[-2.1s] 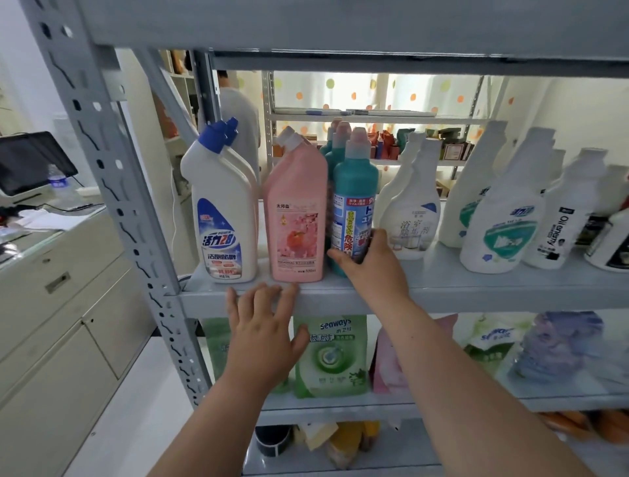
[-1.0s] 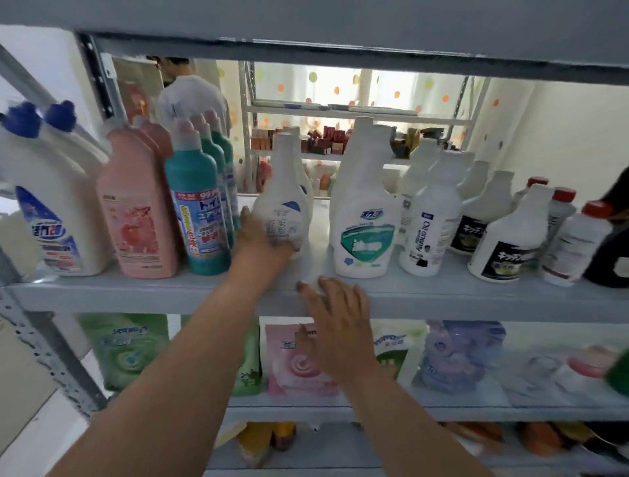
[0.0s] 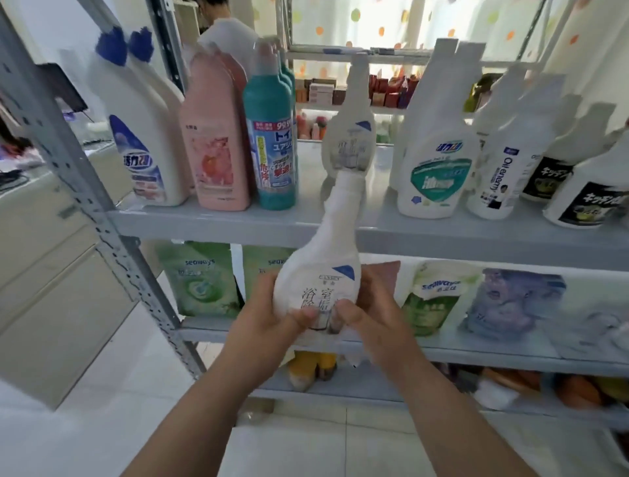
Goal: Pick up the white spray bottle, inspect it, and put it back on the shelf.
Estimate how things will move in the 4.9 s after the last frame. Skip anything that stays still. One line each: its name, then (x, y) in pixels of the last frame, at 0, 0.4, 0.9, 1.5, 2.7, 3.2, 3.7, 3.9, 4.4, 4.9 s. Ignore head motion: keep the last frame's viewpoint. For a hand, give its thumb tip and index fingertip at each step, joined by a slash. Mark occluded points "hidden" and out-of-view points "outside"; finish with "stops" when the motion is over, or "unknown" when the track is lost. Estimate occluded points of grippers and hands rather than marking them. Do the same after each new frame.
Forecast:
white bathroom cleaner bottle with blue corner label: (322, 268) (282, 386) (246, 423) (388, 474) (438, 451) (373, 421) (303, 385) (274, 401) (292, 314) (402, 182)
left hand: (314, 306)/(297, 275) (260, 392)/(276, 374) (279, 446)/(237, 353) (351, 450)/(384, 473) (418, 445)/(448, 472) (381, 454)/(361, 409) (294, 419)/(288, 379) (264, 439)/(273, 380) (270, 346)/(278, 313) (347, 165)/(340, 133)
right hand: (333, 302)/(337, 274) (298, 323)/(288, 324) (224, 445)/(227, 424) (397, 380)/(362, 372) (448, 402)/(439, 352) (381, 383)/(381, 346) (346, 323)/(356, 352) (313, 334)/(325, 355) (287, 302)/(303, 277) (398, 180)/(420, 155)

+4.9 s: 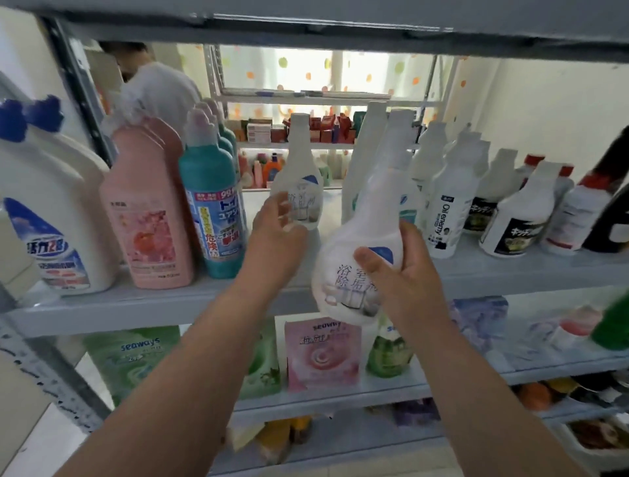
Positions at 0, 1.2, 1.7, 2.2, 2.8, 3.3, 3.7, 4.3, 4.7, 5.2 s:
white bathroom cleaner bottle with blue corner label: (362, 246) (353, 229) (309, 217) (302, 198) (293, 184) stops
white bathroom cleaner bottle with blue corner label: (297, 180) (252, 251) (239, 324) (253, 307) (249, 311) (280, 416) outside outside outside outside
left hand: (301, 224)/(289, 191) (261, 292)/(229, 247) (244, 358)/(225, 318) (260, 334)/(242, 300) (254, 338)/(236, 302) (256, 445)/(266, 401) outside/(321, 465) outside outside outside
right hand: (358, 247)/(375, 217) (336, 233)/(359, 202) (292, 222)/(315, 181) (297, 215)/(284, 173) (296, 215)/(288, 178) (295, 390)/(289, 359) outside outside outside outside

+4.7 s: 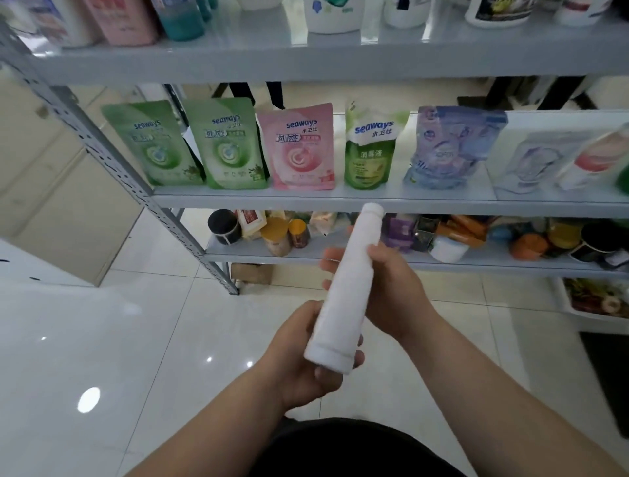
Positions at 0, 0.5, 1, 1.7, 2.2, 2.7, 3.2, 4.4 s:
white bathroom cleaner bottle with blue corner label: (345, 297) (319, 285) (246, 253) (155, 231) (173, 140) outside outside outside
left hand: (337, 309)/(357, 326) (284, 272)/(323, 291) (243, 276)/(253, 253) (145, 255)/(161, 212) (152, 178)/(163, 139) (188, 50)/(191, 20) (220, 110)/(211, 59) (322, 4)/outside
right hand: (361, 247)/(343, 235) (320, 233)/(318, 218) (240, 221)/(248, 200) (160, 140)/(184, 168) (149, 147)/(189, 102) (203, 0)/outside outside (381, 83)/(389, 44)

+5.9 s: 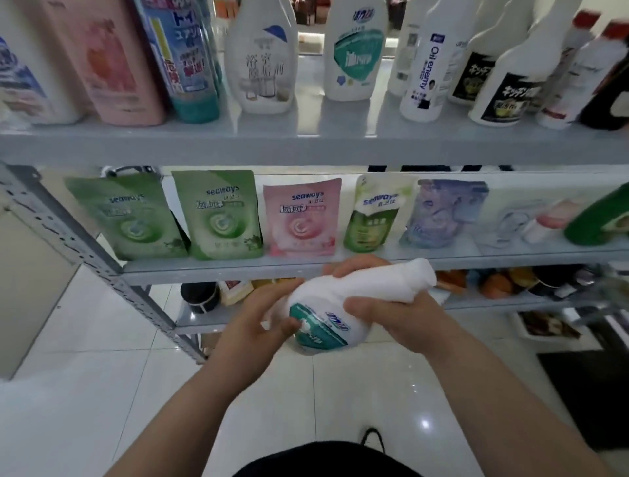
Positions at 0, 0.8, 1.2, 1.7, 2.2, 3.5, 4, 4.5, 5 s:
white spray bottle with green shield label: (344, 305) (359, 344) (427, 357) (461, 363) (463, 355) (335, 206) (428, 72) (432, 62) (396, 62)
white spray bottle with green shield label: (355, 47) (355, 47) (355, 47) (355, 47) (355, 47) (355, 47) (355, 47) (337, 47) (290, 78)
left hand: (297, 318)/(304, 279) (320, 342)/(337, 329) (405, 343)/(427, 363) (469, 367)/(479, 376) (476, 391)/(428, 358) (323, 249)/(318, 221) (349, 78)/(334, 52) (362, 70)/(332, 58) (309, 104)/(290, 81)
right hand: (341, 296)/(338, 269) (378, 285)/(367, 267) (419, 310)/(407, 292) (477, 314)/(443, 294) (478, 337)/(472, 335) (338, 227)/(346, 188) (432, 81)/(456, 44) (429, 79)/(465, 37) (387, 86)/(424, 37)

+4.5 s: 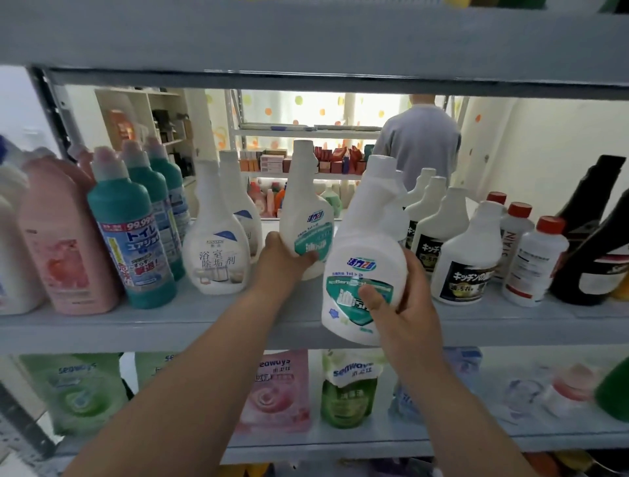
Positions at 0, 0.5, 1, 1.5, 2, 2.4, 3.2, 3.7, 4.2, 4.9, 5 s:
white spray bottle with green shield label: (365, 264) (338, 258) (309, 233) (305, 214) (301, 203) stops
white spray bottle with green shield label: (306, 219) (235, 263) (235, 323) (243, 296) (246, 405) outside outside outside outside outside outside
left hand: (317, 250)/(291, 239) (241, 307)/(224, 285) (237, 357)/(227, 336) (241, 333)/(236, 311) (240, 459)/(239, 419) outside outside outside outside outside outside
right hand: (359, 285)/(391, 247) (322, 286)/(356, 242) (310, 258)/(282, 199) (311, 239)/(285, 191) (274, 384)/(271, 357) outside outside outside outside outside outside

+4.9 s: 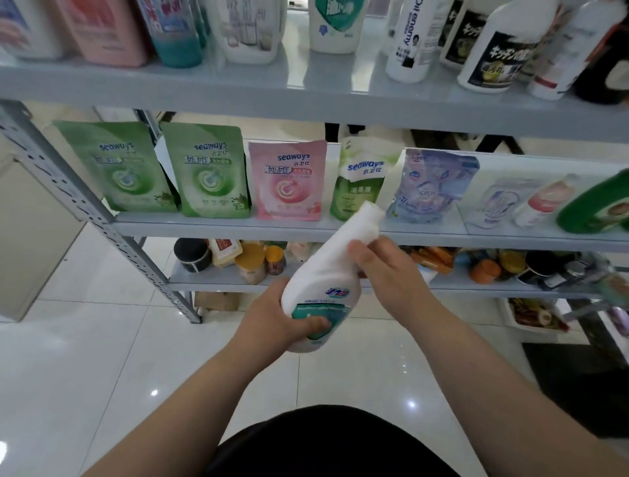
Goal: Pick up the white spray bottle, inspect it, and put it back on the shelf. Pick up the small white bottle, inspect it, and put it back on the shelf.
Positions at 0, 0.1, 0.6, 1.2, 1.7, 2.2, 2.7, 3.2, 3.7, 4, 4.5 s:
white spray bottle with green shield label: (326, 283) (314, 283) (265, 289) (322, 128) outside outside outside stops
small white Oil enemy bottle: (418, 37) (418, 37) (418, 37) (418, 37) (418, 37) (418, 37) (418, 37) (418, 37) (418, 37) (422, 2) (459, 84)
left hand: (331, 320)/(308, 283) (318, 319)/(296, 276) (267, 320)/(271, 280) (306, 177)/(311, 150) (298, 103)/(283, 83) (295, 140)/(280, 94) (296, 138)/(278, 96) (302, 135)/(279, 92) (434, 71)/(389, 25) (427, 65)/(392, 37) (468, 125)/(448, 111)
right hand: (350, 243)/(338, 248) (354, 213)/(348, 225) (318, 205)/(323, 220) (321, 147)/(349, 112) outside (334, 11)/outside (338, 28)/(360, 0) (402, 129)/(404, 99) (459, 137)/(470, 102) (451, 144)/(468, 102) (504, 105)/(488, 71)

